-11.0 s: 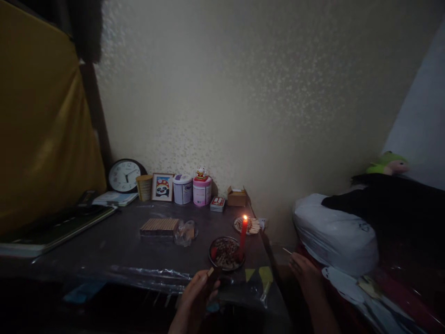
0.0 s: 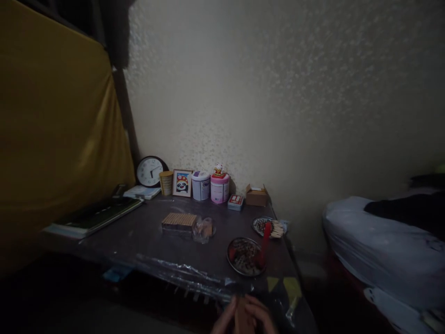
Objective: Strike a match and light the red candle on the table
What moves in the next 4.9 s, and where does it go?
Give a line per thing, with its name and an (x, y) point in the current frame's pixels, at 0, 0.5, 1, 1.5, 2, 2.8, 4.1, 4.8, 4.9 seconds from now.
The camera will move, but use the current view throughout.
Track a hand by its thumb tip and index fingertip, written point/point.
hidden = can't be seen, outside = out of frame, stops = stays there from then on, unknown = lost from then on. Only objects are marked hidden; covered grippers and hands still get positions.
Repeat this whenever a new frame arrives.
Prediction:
small brown matchbox: hidden (245, 316) (245, 316) (248, 314) (248, 314) (254, 332) outside outside outside

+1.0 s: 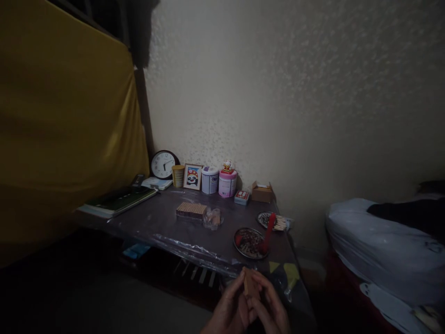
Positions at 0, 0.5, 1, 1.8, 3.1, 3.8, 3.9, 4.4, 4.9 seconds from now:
small brown matchbox: (250, 285) (252, 284) (252, 283) (257, 297) (251, 305) (251, 308) (252, 309) (252, 312) (251, 304)
left hand: (245, 271)/(256, 276) (246, 272)/(257, 282) (246, 274)/(257, 280) (251, 283)/(264, 289) (250, 288)/(260, 294) (257, 287)/(263, 304) (257, 287)/(263, 305) (258, 290)/(266, 310) (257, 288)/(262, 298)
right hand: (254, 295)/(251, 276) (256, 290)/(254, 275) (256, 291)/(255, 274) (269, 285)/(263, 283) (262, 292)/(256, 294) (262, 296)/(259, 305) (262, 297)/(259, 305) (261, 301)/(261, 312) (266, 298)/(266, 307)

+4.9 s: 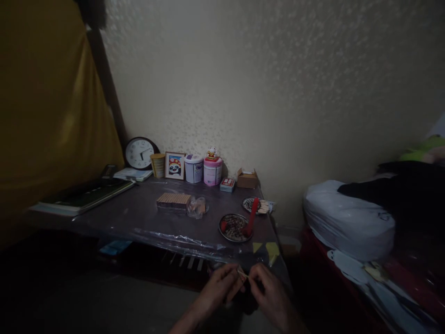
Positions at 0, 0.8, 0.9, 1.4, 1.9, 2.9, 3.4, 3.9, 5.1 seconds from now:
small brown matchbox: (236, 284) (234, 277) (233, 278) (233, 278) (233, 276) (230, 274) (232, 273) (235, 273) (237, 268)
wooden match: (243, 275) (257, 262) (256, 263) (244, 270) (255, 268) (240, 271) (241, 273) (246, 274) hidden
left hand: (241, 268)/(246, 276) (236, 265)/(235, 255) (236, 266)/(235, 256) (236, 270)/(236, 258) (234, 267)/(234, 256) (231, 265)/(231, 253) (233, 265)/(231, 254) (234, 261)/(232, 263) (242, 269)/(239, 262)
right hand: (250, 276)/(250, 283) (254, 267)/(255, 270) (254, 267)/(254, 269) (248, 272)/(245, 273) (255, 267)/(255, 272) (233, 290)/(239, 261) (235, 288)/(239, 262) (240, 283)/(241, 262) (249, 267)/(248, 257)

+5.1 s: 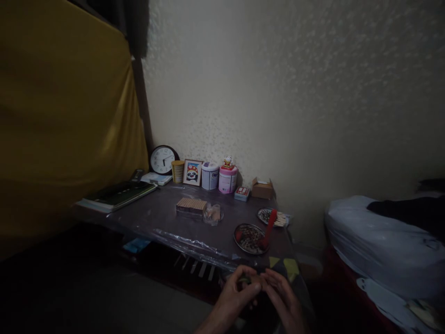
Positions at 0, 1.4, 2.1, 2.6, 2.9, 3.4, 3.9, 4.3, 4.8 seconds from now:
small brown matchbox: (253, 282) (254, 283) (255, 282) (254, 277) (252, 279) (253, 280) (252, 276) (251, 283) (259, 291)
wooden match: hidden hidden hidden hidden (282, 277) (280, 279) (279, 276) (285, 271) (270, 281)
left hand: (260, 283)/(255, 276) (265, 291)/(258, 279) (263, 292)/(258, 278) (256, 282)/(254, 273) (253, 276)/(254, 276) (253, 275)/(253, 282) (251, 269)/(254, 275) (248, 274)/(250, 276) (253, 284)/(256, 284)
right hand: (267, 283)/(264, 272) (268, 284)/(267, 271) (267, 283)/(267, 272) (276, 279)/(273, 273) (287, 278)/(280, 277) (282, 281)/(281, 275) (284, 275)/(278, 275) (288, 274)/(287, 274) (279, 293)/(274, 289)

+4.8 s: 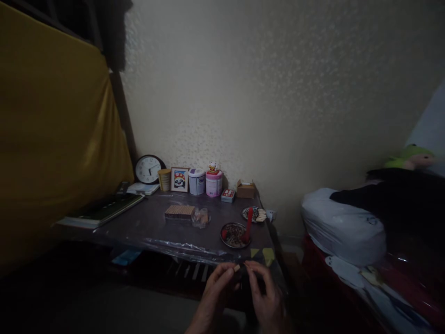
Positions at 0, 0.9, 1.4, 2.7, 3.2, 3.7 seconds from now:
small brown matchbox: (236, 274) (239, 276) (239, 276) (230, 277) (226, 275) (238, 276)
wooden match: (245, 264) (246, 267) (255, 266) (263, 258) (270, 242) hidden
left hand: (231, 269)/(235, 269) (234, 270)/(236, 270) (234, 270)/(236, 269) (226, 273)/(230, 272) (221, 271)/(225, 272) (239, 276)/(240, 272)
right hand: (252, 273)/(248, 270) (254, 276)/(251, 271) (258, 268)/(255, 267) (271, 261)/(268, 262) (279, 245)/(278, 243) unknown

